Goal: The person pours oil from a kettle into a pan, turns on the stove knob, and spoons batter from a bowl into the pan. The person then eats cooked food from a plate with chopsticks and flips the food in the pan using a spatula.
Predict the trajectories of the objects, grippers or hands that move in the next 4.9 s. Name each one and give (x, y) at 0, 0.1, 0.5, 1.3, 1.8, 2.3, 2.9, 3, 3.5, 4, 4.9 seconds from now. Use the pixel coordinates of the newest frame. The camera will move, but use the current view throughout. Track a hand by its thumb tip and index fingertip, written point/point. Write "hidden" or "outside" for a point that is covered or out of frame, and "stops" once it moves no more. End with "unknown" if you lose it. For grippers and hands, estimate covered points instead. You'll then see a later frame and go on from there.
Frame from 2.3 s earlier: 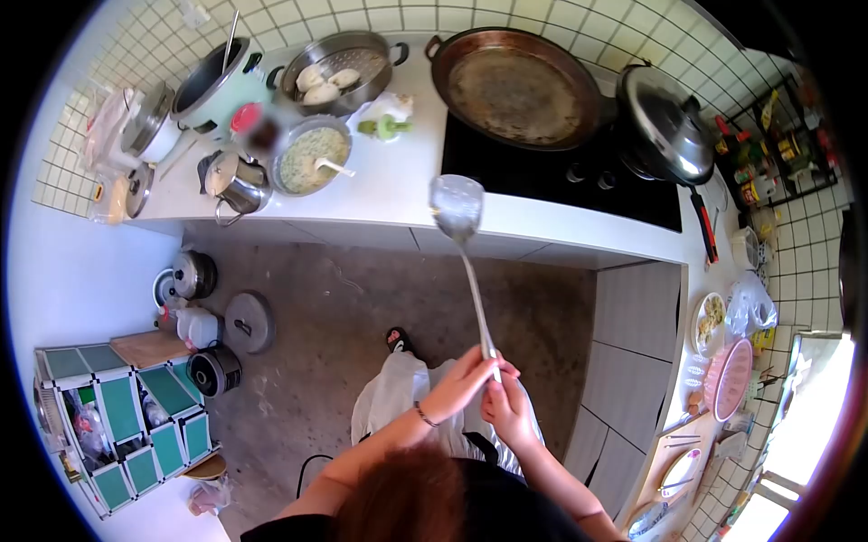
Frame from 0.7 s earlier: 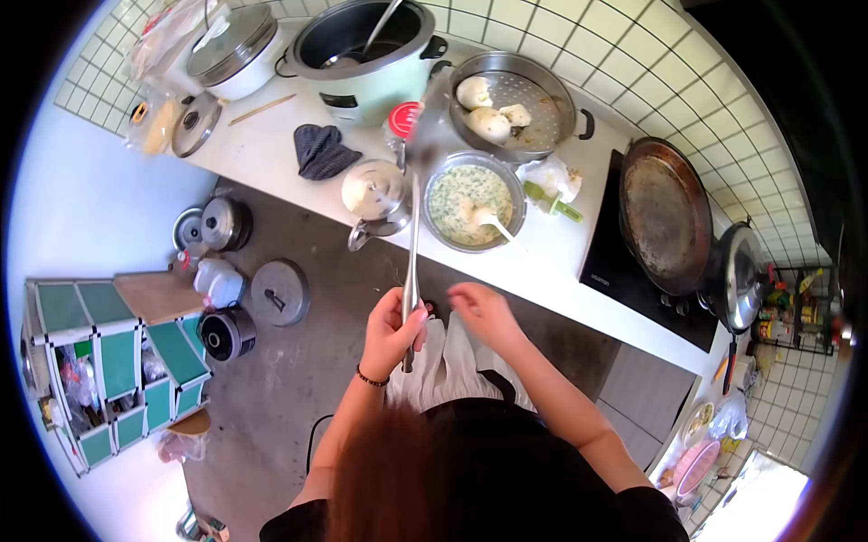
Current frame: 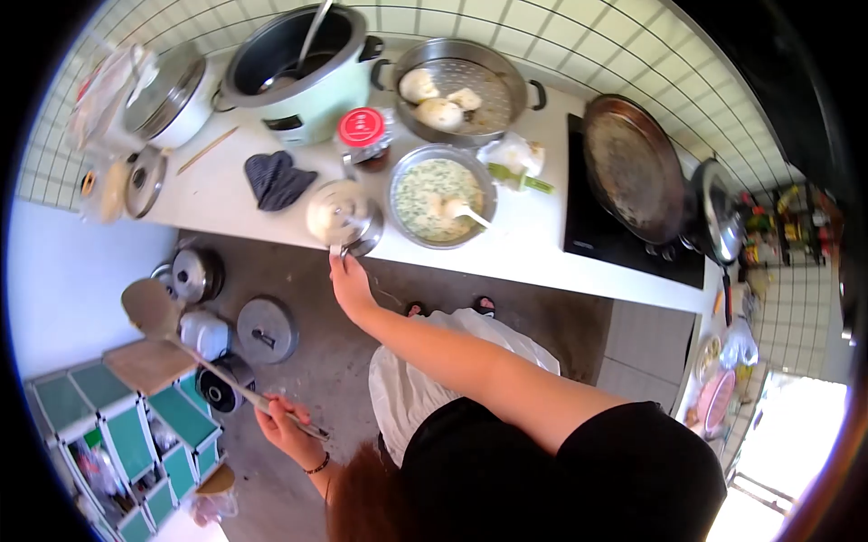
long metal spatula: (203, 362) (198, 359) (207, 304) (418, 204) (415, 216) (416, 212) (417, 208) (418, 209) (424, 210) (428, 213) (257, 357)
steel oil kettle: (345, 218) (345, 222) (412, 269) (700, 234) (698, 219) (697, 214) (701, 215) (701, 214) (704, 225) (720, 222) (405, 190)
left hand: (272, 402)/(274, 397) (264, 400)/(268, 397) (275, 364)/(279, 361) (437, 300)/(440, 301) (438, 311)/(438, 313) unknown
right hand: (334, 254)/(333, 266) (347, 259)/(349, 277) (453, 313)/(451, 333) (735, 260)/(732, 284) (731, 224)/(739, 246) (731, 213)/(740, 235) (732, 211)/(744, 233) (732, 211)/(744, 233) (736, 222)/(747, 244) (749, 236)/(752, 257) (463, 212)/(488, 236)

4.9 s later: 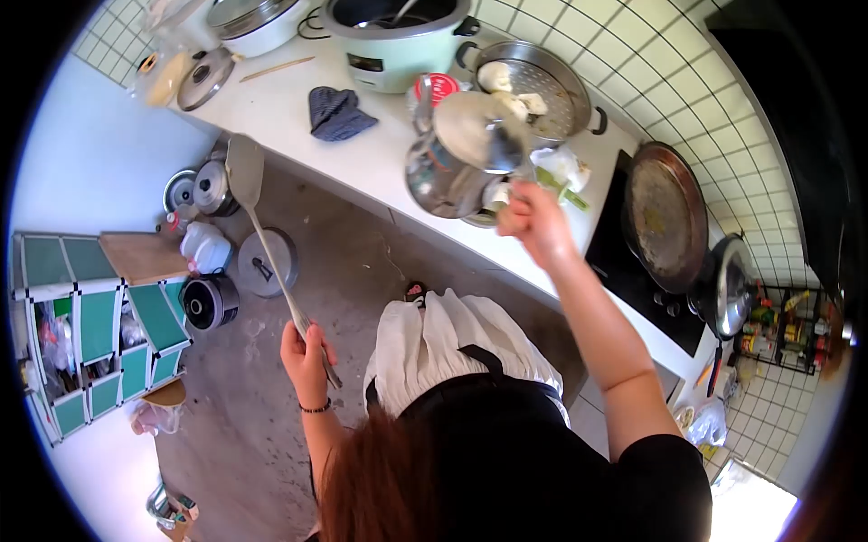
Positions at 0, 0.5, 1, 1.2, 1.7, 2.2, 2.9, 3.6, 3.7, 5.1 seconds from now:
long metal spatula: (270, 255) (230, 307) (240, 339) (263, 357) (346, 375) (340, 361) (359, 361) (371, 359) (371, 359) (354, 360)
steel oil kettle: (462, 154) (375, 155) (382, 117) (373, 123) (373, 123) hidden hidden hidden hidden hidden
left hand: (313, 327)/(315, 327) (270, 343)/(275, 343) (279, 371)/(282, 369) (307, 387)/(310, 385) (369, 391)/(373, 390) (360, 384)/(363, 382) (382, 382)/(384, 380) (393, 379)/(395, 379) (393, 379)/(395, 379) (379, 382)/(378, 381)
right hand: (516, 181)/(531, 210) (382, 175)/(388, 194) (374, 153)/(386, 152) (404, 219)/(421, 192) (610, 341)/(611, 337) (661, 312)/(671, 310) (656, 299)/(667, 299) stops

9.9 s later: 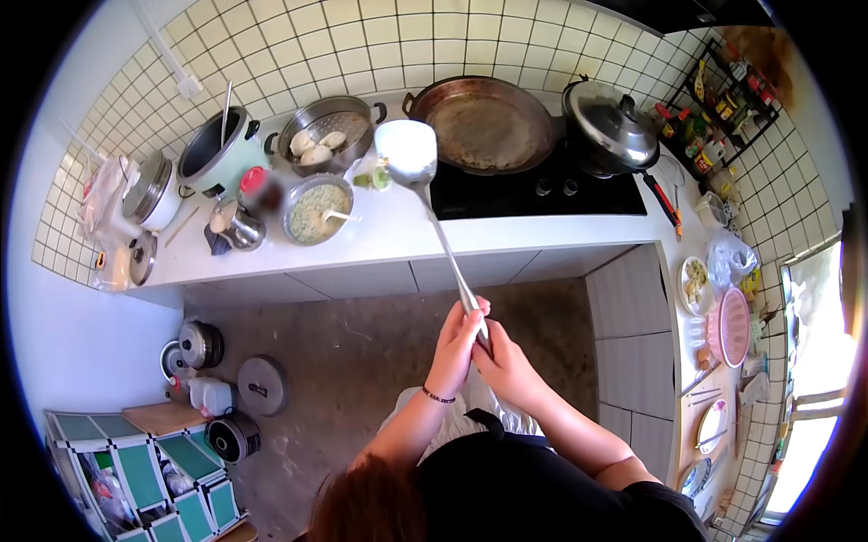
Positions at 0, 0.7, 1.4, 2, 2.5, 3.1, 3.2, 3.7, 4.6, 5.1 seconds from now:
long metal spatula: (442, 237) (515, 123) (517, 136) (505, 138) (488, 110) (532, 144) (520, 145) (541, 144) (487, 122) (525, 134)
left hand: (476, 312)/(485, 305) (411, 234)/(423, 235) (365, 201)/(375, 206) unknown
right hand: (476, 345)/(479, 326) (547, 145)/(546, 136) (543, 157)/(547, 152) (539, 159)/(543, 155) (508, 125)/(512, 126) (539, 176)/(542, 180) (529, 176)/(531, 180) (549, 170)/(550, 180) (519, 134)/(522, 136) (554, 147)/(558, 148)

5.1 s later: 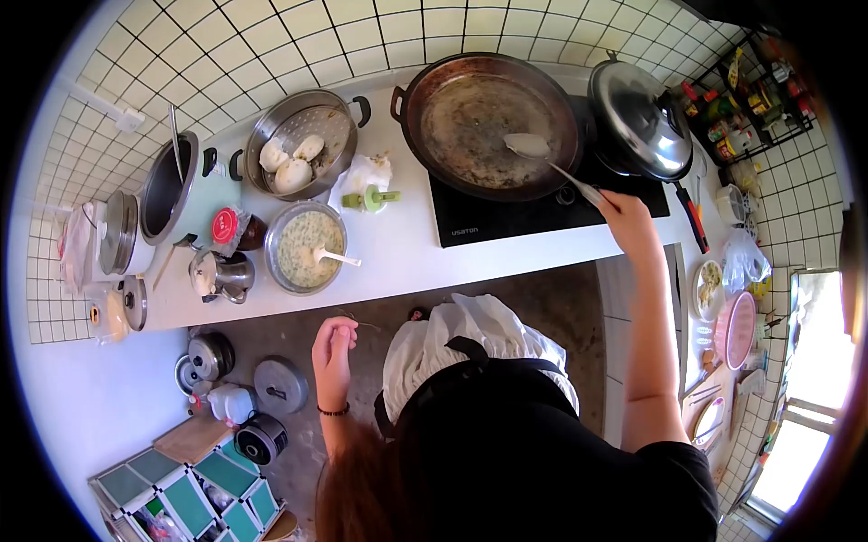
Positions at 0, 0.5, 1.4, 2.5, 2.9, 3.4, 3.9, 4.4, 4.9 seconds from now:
long metal spatula: (562, 172) (564, 183) (553, 177) (250, 274) (240, 233) (279, 154) (279, 157) (277, 169) (277, 169)
white spoon: (334, 256) (334, 256) (334, 256) (334, 256) (327, 257) (310, 265) (319, 228) (296, 226) (296, 273)
left hand: (345, 327)/(355, 326) (369, 312)/(379, 313) (480, 289)/(486, 293) (287, 341)/(298, 347) (245, 293)/(252, 301) (273, 185)/(264, 186) (265, 196)/(259, 185) (268, 286)/(271, 288) (280, 280)/(282, 281)
right hand: (600, 200)/(601, 193) (606, 233)/(597, 235) (590, 245)/(590, 228) (369, 285)/(354, 266) (346, 271)/(340, 261) (314, 277)/(307, 269) (314, 236)/(315, 228) (287, 240)/(285, 232) (300, 287)/(293, 280)

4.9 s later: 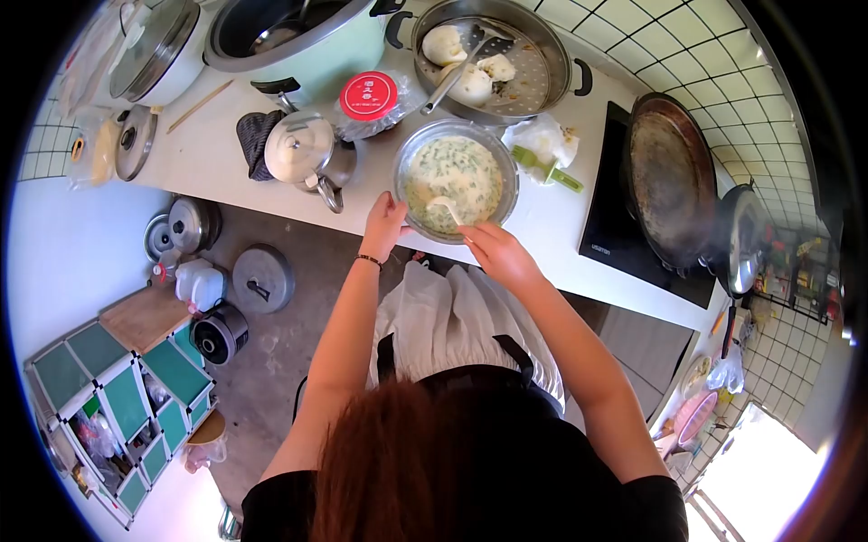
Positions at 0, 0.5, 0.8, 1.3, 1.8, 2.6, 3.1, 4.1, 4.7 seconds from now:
metal bowl of batter: (456, 182) (458, 194) (510, 193) (657, 167) (703, 153) (685, 123) (684, 127) (697, 141) (692, 131)
white spoon: (449, 213) (518, 187) (571, 180) (695, 213) (726, 195) (710, 201) (707, 195) (733, 173) (720, 176)
left hand: (404, 203)/(404, 204) (406, 220)/(406, 205) (443, 217)/(447, 200) (623, 159)/(620, 151) (691, 139)/(688, 137) (674, 108)/(669, 108) (673, 112)/(668, 110) (690, 125)/(684, 127) (686, 118)/(679, 118)
right hand: (469, 242)/(464, 229) (548, 224)/(546, 208) (596, 231)/(598, 213) (727, 226)/(718, 223) (764, 213)/(753, 209) (740, 215)/(732, 211) (721, 214)/(716, 206) (757, 200)/(752, 191) (757, 201)/(748, 196)

